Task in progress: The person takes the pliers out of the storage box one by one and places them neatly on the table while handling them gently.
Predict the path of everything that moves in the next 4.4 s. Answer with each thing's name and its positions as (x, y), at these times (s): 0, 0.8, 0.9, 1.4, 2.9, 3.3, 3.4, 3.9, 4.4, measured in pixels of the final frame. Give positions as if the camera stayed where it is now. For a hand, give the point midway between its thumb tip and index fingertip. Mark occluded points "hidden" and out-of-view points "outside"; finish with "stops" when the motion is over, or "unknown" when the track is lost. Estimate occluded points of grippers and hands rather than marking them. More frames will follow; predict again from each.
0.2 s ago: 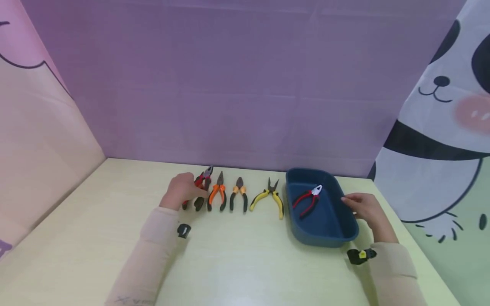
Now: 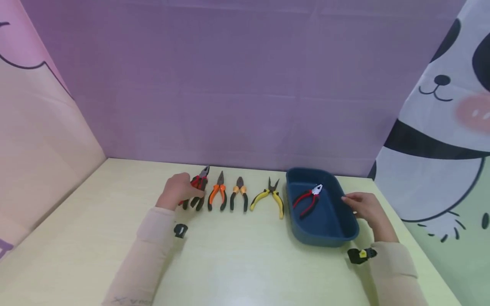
red and black pliers with dark jaws: (199, 180) (186, 181) (185, 182) (179, 183) (176, 184) (177, 184) (177, 184) (174, 187) (174, 187)
left hand: (198, 191) (185, 192) (184, 192) (179, 193) (176, 198) (175, 198) (175, 197) (184, 188) (205, 184)

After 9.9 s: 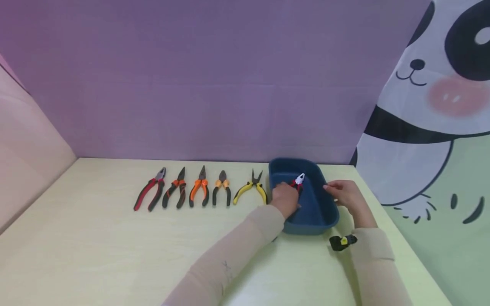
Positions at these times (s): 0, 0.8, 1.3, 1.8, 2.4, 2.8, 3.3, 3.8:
red and black pliers with shiny jaws: (296, 184) (296, 187) (300, 190) (300, 190) (301, 190) (302, 187) (304, 184) (307, 181)

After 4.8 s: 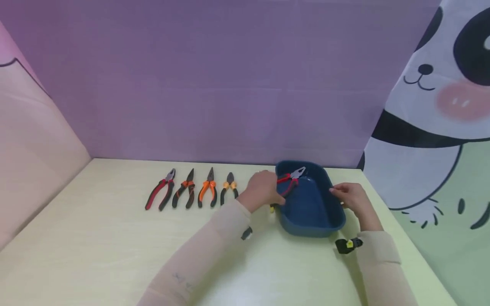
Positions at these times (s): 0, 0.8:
red and black pliers with shiny jaws: (289, 179) (252, 175)
left hand: (280, 197) (244, 191)

